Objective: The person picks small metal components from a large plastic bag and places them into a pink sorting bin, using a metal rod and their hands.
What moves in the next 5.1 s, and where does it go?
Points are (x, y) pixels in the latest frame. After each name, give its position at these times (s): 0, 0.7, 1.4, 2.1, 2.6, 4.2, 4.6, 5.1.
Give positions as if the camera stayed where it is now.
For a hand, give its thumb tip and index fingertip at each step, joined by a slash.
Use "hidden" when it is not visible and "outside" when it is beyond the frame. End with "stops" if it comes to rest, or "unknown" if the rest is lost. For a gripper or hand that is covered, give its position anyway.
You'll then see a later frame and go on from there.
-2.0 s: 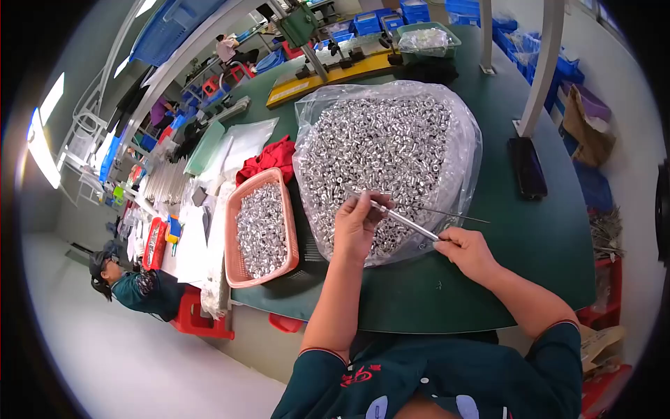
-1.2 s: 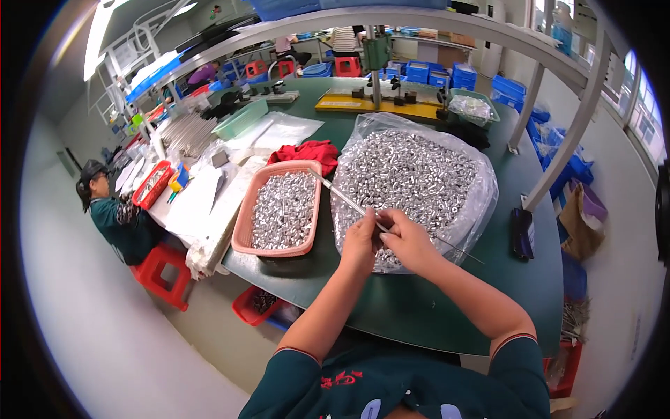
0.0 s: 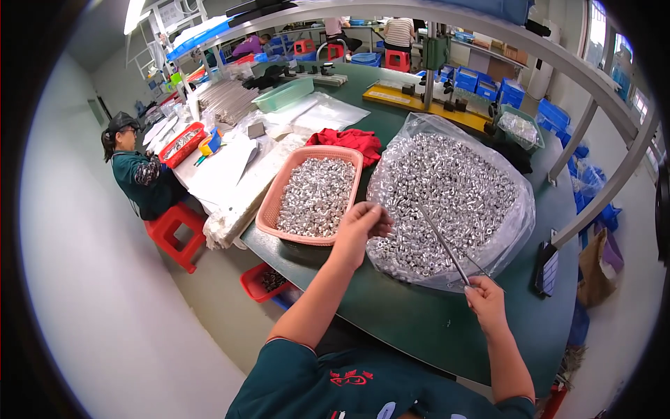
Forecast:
metal rod: (445, 246) (444, 252) (450, 242) (458, 235) (456, 237) (443, 251) stops
thin metal wire: (474, 263) (483, 274) (482, 275) (483, 278) (483, 279) (475, 268) (475, 266) (479, 271)
stack of small silver components: (375, 221) (325, 191) hidden hidden hidden hidden hidden hidden
left hand: (375, 207)/(383, 213) (330, 198)/(325, 187) (367, 176)/(369, 165) (429, 196)/(423, 176) (436, 212)/(428, 203) (417, 197)/(420, 214) (422, 204)/(421, 216) (418, 197)/(423, 213)
right hand: (465, 290)/(465, 284) (463, 293)/(462, 288) (466, 289)/(464, 285) (469, 285)/(466, 283) (467, 286)/(465, 284) (474, 292)/(476, 284) (483, 288)/(485, 279) (472, 294)/(474, 285)

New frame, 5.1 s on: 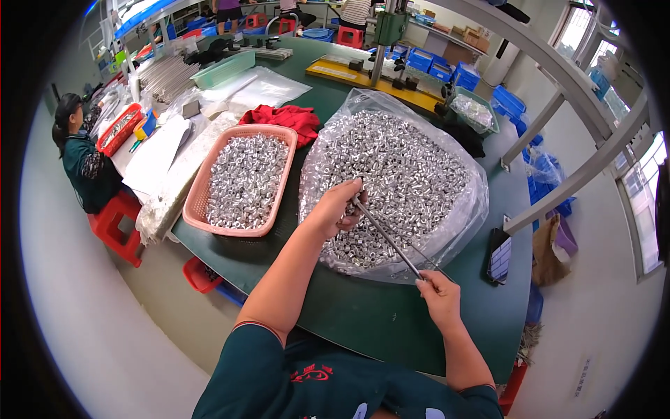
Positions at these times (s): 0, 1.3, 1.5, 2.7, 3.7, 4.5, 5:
handful of small silver components: (351, 208) (357, 214) (359, 215) (357, 210) (362, 213) (369, 220) (338, 198)
left hand: (359, 180)/(364, 197) (371, 189)/(371, 204) (367, 187)/(372, 204) (364, 182)/(371, 194) (372, 186)/(378, 192) (370, 186)/(395, 210) (334, 177)/(346, 178)

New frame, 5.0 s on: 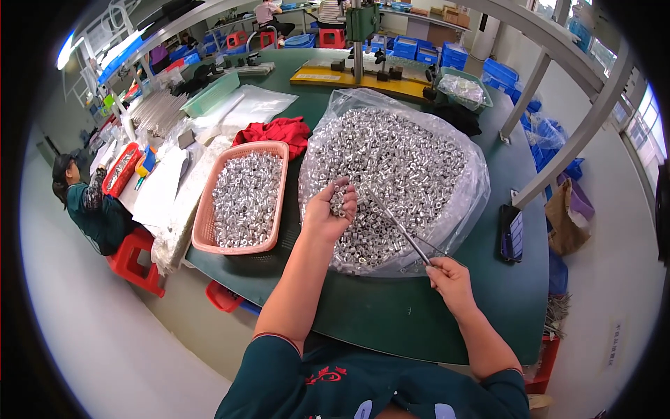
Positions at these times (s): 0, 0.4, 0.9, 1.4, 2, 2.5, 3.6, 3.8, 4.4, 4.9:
metal rod: (401, 227) (399, 228) (400, 231) (398, 230) (400, 229) hidden (413, 210) (414, 212) (404, 218) (391, 232)
handful of small silver components: (337, 201) (345, 205) (357, 213) (351, 215) (347, 207) (348, 206) (410, 251) (414, 260) (382, 235) (343, 212)
left hand: (330, 182)/(342, 180) (343, 179)/(358, 185) (364, 189)/(371, 196) (354, 185)/(372, 198) (352, 187)/(369, 185) (348, 186)/(362, 185) (426, 262)/(426, 255) (427, 270)/(427, 264) (393, 217)/(401, 223) (347, 185)/(355, 189)

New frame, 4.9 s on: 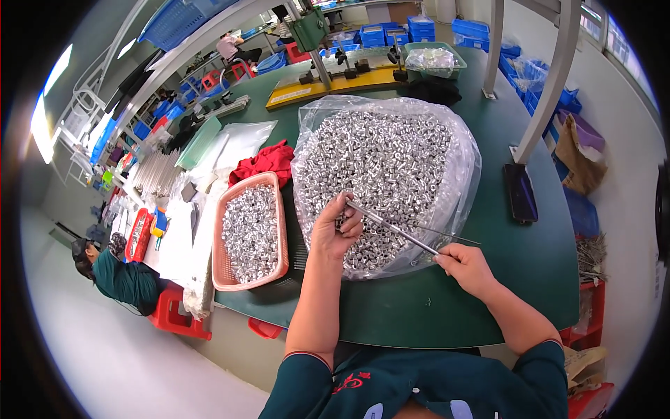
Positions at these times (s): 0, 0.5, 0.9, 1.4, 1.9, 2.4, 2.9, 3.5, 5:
metal rod: (394, 227) (396, 227) (398, 225) (405, 215) (397, 226) stops
handful of small silver components: (340, 222) (345, 220) (352, 219) (368, 222) (338, 219) (346, 224) stops
left hand: (336, 195)/(346, 197) (345, 196)/(351, 199) (345, 193)/(356, 193) (363, 195)/(382, 202) (334, 193)/(347, 196) (348, 195)/(356, 204) (342, 194)/(357, 202) (345, 193)/(359, 196) (346, 194)/(357, 201)
right hand: (439, 258)/(440, 261) (439, 259)/(438, 261) (440, 257)/(437, 261) (442, 253)/(441, 255) (441, 257)/(441, 260) (446, 253)/(448, 250) (442, 256)/(442, 255) (439, 258)/(436, 263) (436, 262)/(436, 266)

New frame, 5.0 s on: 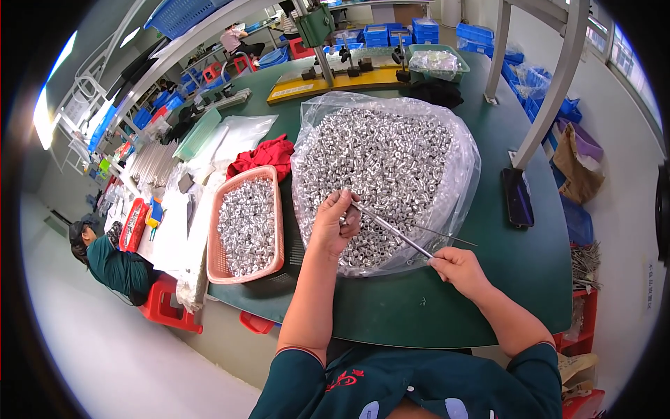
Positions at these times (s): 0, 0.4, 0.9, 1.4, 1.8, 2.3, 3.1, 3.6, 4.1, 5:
left hand: (345, 190)/(355, 199) (334, 192)/(350, 199) (330, 189)/(343, 195) (329, 188)/(336, 193) (340, 190)/(346, 197) (336, 190)/(345, 195) (343, 194)/(351, 198) (333, 189)/(347, 195) (342, 189)/(363, 199) (343, 191)/(364, 196)

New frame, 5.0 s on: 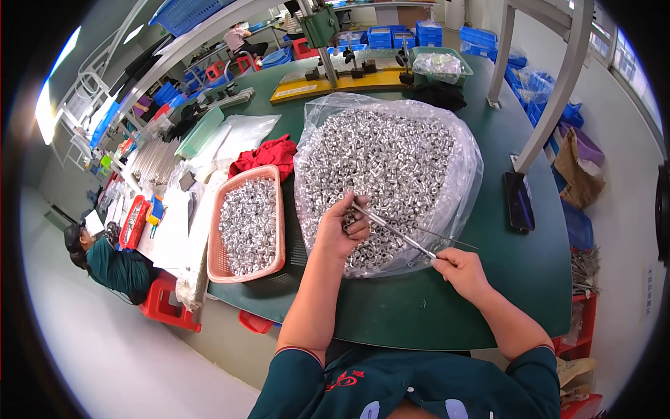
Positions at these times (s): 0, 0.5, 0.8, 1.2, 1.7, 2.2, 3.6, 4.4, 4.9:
handful of small silver components: (351, 219) (353, 225) (340, 212) (345, 215) (350, 217) (355, 225) (351, 223) (339, 214) (333, 210)
left hand: (346, 192)/(366, 197) (359, 201)/(368, 200) (334, 189)/(348, 195) (338, 189)/(356, 196) (350, 193)/(359, 196) (361, 203)/(367, 201) (349, 191)/(376, 205) (386, 204)/(401, 212) (320, 198)/(333, 194)

